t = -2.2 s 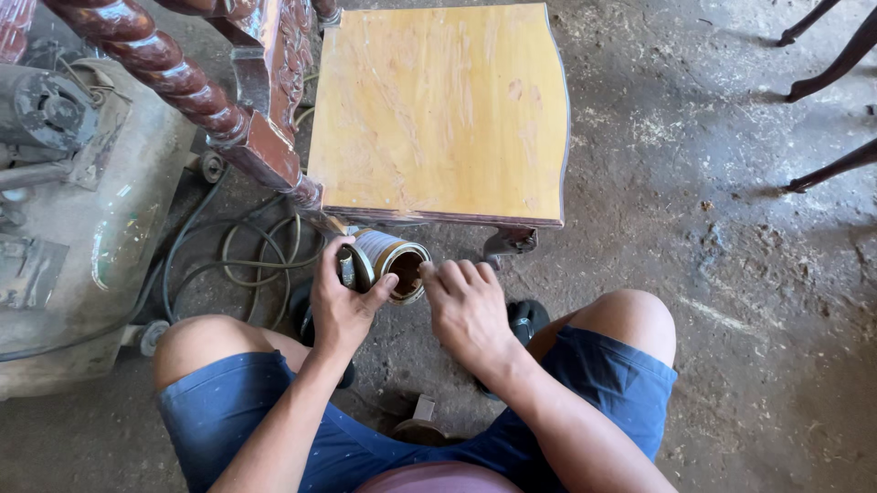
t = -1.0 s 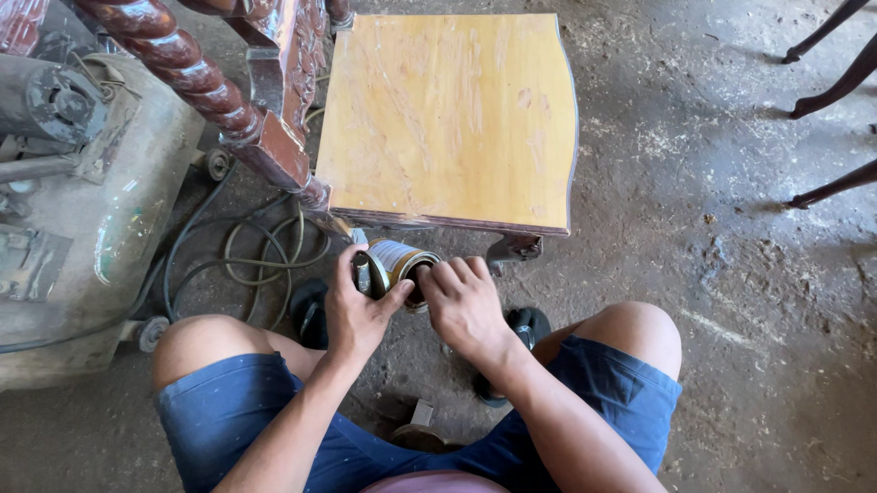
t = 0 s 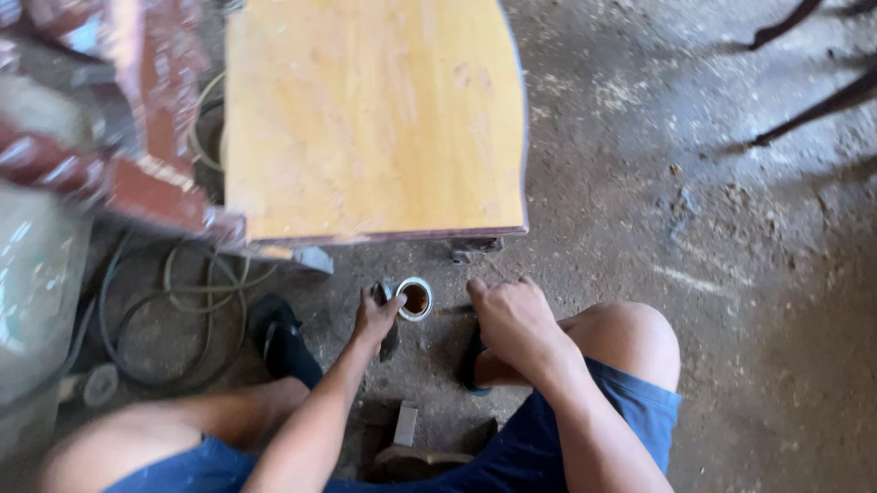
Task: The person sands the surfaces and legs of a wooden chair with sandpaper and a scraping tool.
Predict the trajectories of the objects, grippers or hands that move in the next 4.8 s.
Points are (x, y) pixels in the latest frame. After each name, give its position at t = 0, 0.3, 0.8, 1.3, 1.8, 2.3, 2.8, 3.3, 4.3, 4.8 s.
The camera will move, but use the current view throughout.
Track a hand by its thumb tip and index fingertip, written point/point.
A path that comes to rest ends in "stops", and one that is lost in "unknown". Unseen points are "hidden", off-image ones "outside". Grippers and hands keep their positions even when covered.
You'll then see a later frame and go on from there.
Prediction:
carved wooden chair with yellow seat: (322, 103) (322, 103) (322, 103) (322, 103) (322, 103) (315, 115) (324, 112) (337, 114) (353, 128) (350, 128)
small can of wood filler: (412, 297) (399, 323) (373, 324) (365, 326) stops
round metal can lid: (384, 292) (375, 318) (369, 326) (374, 324) (362, 322) stops
thin metal putty knife: (460, 310) (475, 315) (456, 323) (443, 324) (428, 318) (443, 226) (426, 154) (464, 138) (361, 288) (356, 291)
folded yellow-backed sandpaper: hidden hidden hidden hidden (415, 326) (397, 326) stops
worn grey sandpaper piece: (389, 342) hidden hidden hidden (421, 341) (393, 351) stops
left hand: (403, 298)/(382, 288) (398, 320)/(371, 295) (387, 336)/(363, 299) (397, 330)/(364, 300) (427, 342)/(411, 307) (179, 203)/(157, 182) (213, 187)/(189, 186) (220, 173)/(205, 182) (233, 202)/(213, 195) (236, 207)/(220, 198)
right hand: (496, 306)/(480, 290) (502, 320)/(499, 300) (495, 329)/(482, 306) (483, 328)/(468, 301) (460, 320)/(459, 310) (469, 245)/(469, 238) (448, 172)/(446, 163) (472, 161)/(482, 144) (363, 300)/(364, 268) (355, 298)/(361, 262)

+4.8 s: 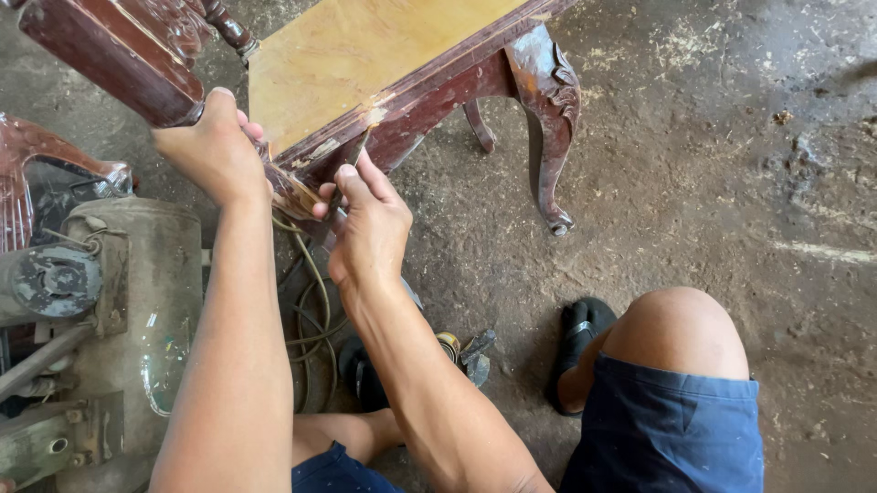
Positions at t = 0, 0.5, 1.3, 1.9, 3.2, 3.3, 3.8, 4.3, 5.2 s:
thin metal putty knife: (349, 171) (382, 183) (389, 150) (376, 194) (358, 194) (353, 190) (347, 183) (363, 188) (424, 203)
left hand: (222, 96)/(209, 92) (221, 96)/(204, 88) (221, 94)/(206, 88) (221, 97)/(208, 95) (228, 101)/(219, 101) (229, 101)/(218, 101) (231, 100)/(226, 109) (228, 98)/(222, 97) (231, 102)/(221, 100)
right hand: (344, 169)/(351, 145) (379, 206)/(388, 175) (391, 180)/(394, 150) (380, 200)/(375, 190) (363, 189)/(367, 158) (356, 180)/(359, 146) (359, 170)/(361, 149) (373, 175)/(368, 148) (431, 214)/(432, 206)

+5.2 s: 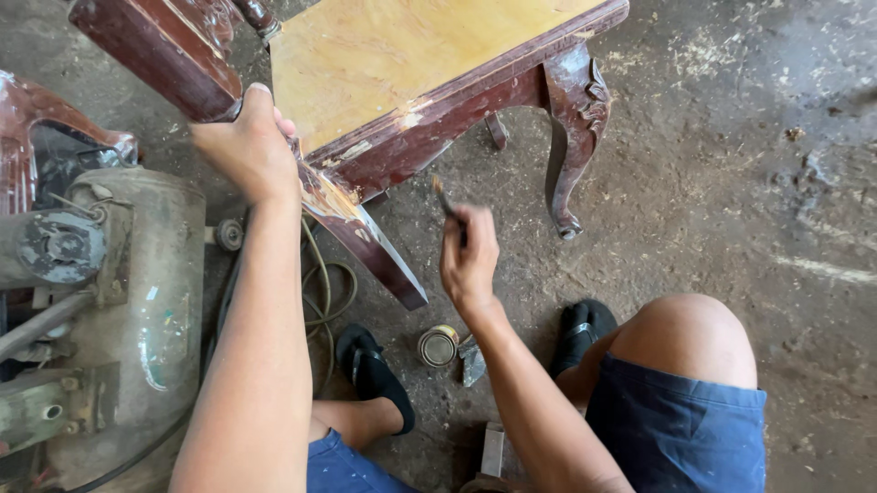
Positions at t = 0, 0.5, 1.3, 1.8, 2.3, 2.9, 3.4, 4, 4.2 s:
carved wooden chair with yellow seat: (367, 60) (352, 104) (338, 58) (340, 51) (340, 66) stops
small can of wood filler: (438, 345) (433, 348) (430, 291) (378, 107) (337, 61) (321, 116) (322, 149) stops
round metal can lid: (437, 348) (433, 353) (430, 263) (424, 133) (407, 97) (422, 44) (389, 80) (371, 54) (371, 54)
thin metal putty knife: (448, 205) hidden hidden (412, 118) (398, 80) (411, 27) (383, 57) (380, 158) (386, 163)
left hand: (257, 92)/(246, 89) (248, 89)/(229, 104) (248, 96)/(240, 101) (281, 133)/(278, 141) (354, 193)/(293, 160) (385, 179)/(304, 114) (383, 205)/(312, 138) (379, 200)/(314, 138) (381, 207)/(321, 142)
right hand: (454, 217)/(456, 209) (429, 378)/(439, 336) (454, 306)/(424, 261) (417, 187)/(428, 91) (385, 154)/(412, 60) (390, 79)/(418, 7) (430, 77)/(393, 30) (423, 159)/(386, 145) (428, 164)/(392, 153)

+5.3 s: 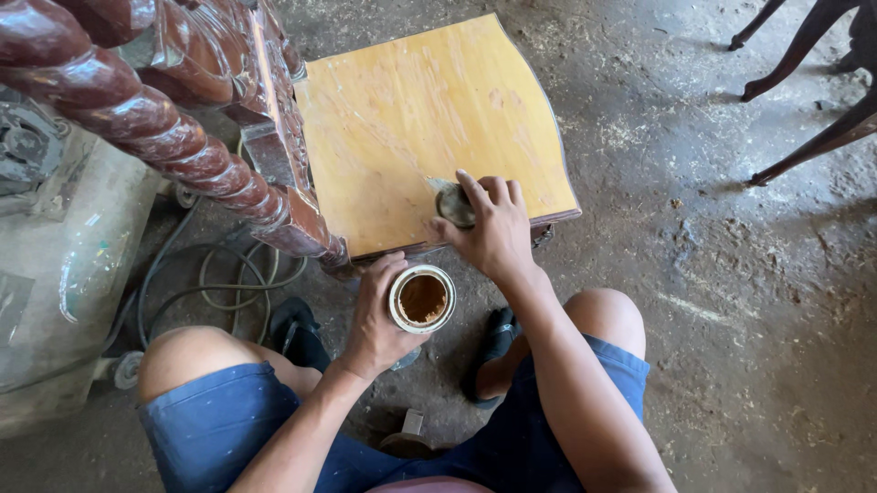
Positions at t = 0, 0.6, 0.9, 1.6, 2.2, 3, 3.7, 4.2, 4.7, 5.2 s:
small can of wood filler: (421, 299) (393, 289) (409, 279) outside outside hidden hidden hidden hidden hidden
round metal can lid: (456, 205) (401, 285) (425, 276) outside hidden hidden hidden hidden hidden hidden
thin metal putty knife: (443, 186) (380, 266) (405, 246) hidden hidden hidden hidden hidden hidden hidden
folded yellow-backed sandpaper: hidden hidden hidden hidden hidden hidden hidden (382, 291) (393, 298) (388, 341)
worn grey sandpaper piece: (406, 359) (406, 359) (406, 359) (406, 359) (406, 359) hidden hidden (383, 317) (311, 394) (323, 372)
left hand: (436, 320)/(401, 262) (431, 310)/(392, 257) (438, 308)/(400, 256) outside (646, 404)/(657, 392) (409, 355)/(405, 318) (441, 298)/(427, 271) (403, 323)/(398, 308) (336, 388)/(334, 358) (328, 366)/(312, 351)
right hand: (435, 221)/(463, 171) (380, 311)/(391, 237) (399, 306)/(419, 232) outside outside (447, 333)/(449, 312) (453, 269)/(456, 266) (381, 312)/(395, 298) (382, 329)/(377, 322) (384, 352)/(396, 350)

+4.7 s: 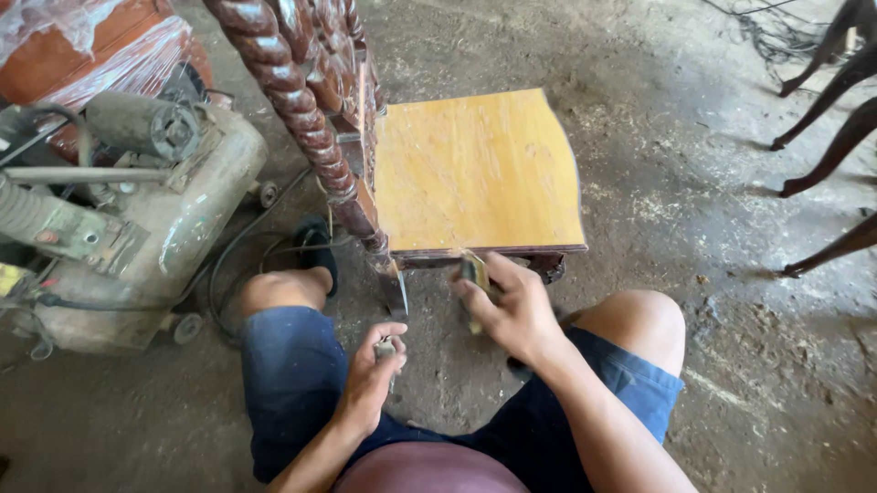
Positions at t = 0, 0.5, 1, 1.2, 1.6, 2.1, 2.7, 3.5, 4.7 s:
folded yellow-backed sandpaper: (473, 281) (451, 327) (452, 320) (459, 316) (453, 344) (469, 350) (390, 328) (355, 203) (346, 205)
worn grey sandpaper piece: (385, 356) (398, 340) (408, 353) (406, 353) (420, 349) (393, 332) (408, 291) hidden hidden
left hand: (405, 356)/(407, 332) (403, 336)/(390, 323) (411, 323)/(408, 339) (404, 324)/(404, 333) (401, 335)/(404, 325) (381, 347)/(391, 329) (413, 338)/(407, 306) (340, 99)/(286, 70) (326, 118)/(320, 123)
right hand: (467, 296)/(462, 292) (451, 332)/(460, 333) (460, 319)/(465, 325) (466, 316)/(467, 311) (454, 344)/(449, 329) (454, 367)/(471, 334) (411, 345)/(405, 329) (365, 215)/(367, 181) (360, 225)/(356, 188)

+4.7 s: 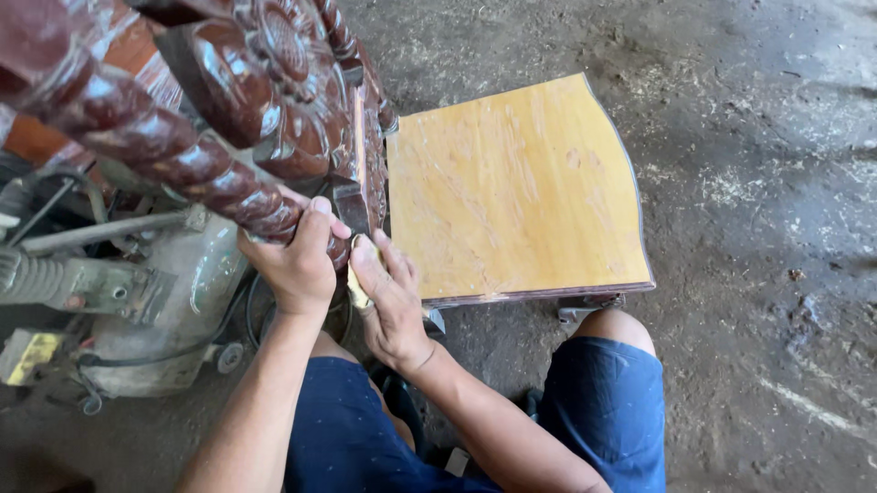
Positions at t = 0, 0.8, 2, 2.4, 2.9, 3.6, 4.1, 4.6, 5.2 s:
folded yellow-backed sandpaper: (359, 281) (384, 280) (392, 283) (394, 265) (387, 263) (372, 267) (376, 270) (385, 283) (383, 276)
left hand: (318, 202)/(311, 211) (320, 212)/(306, 215) (325, 213)/(315, 223) (320, 217)/(305, 217) (328, 217)/(317, 225) stops
right hand: (378, 298)/(367, 261) (385, 296)/(374, 263) (400, 288)/(381, 260) (403, 288)/(388, 257) (390, 276)/(395, 270) (393, 290)/(371, 250) (392, 283)/(369, 248) (391, 289)/(372, 257) (384, 292)/(375, 260)

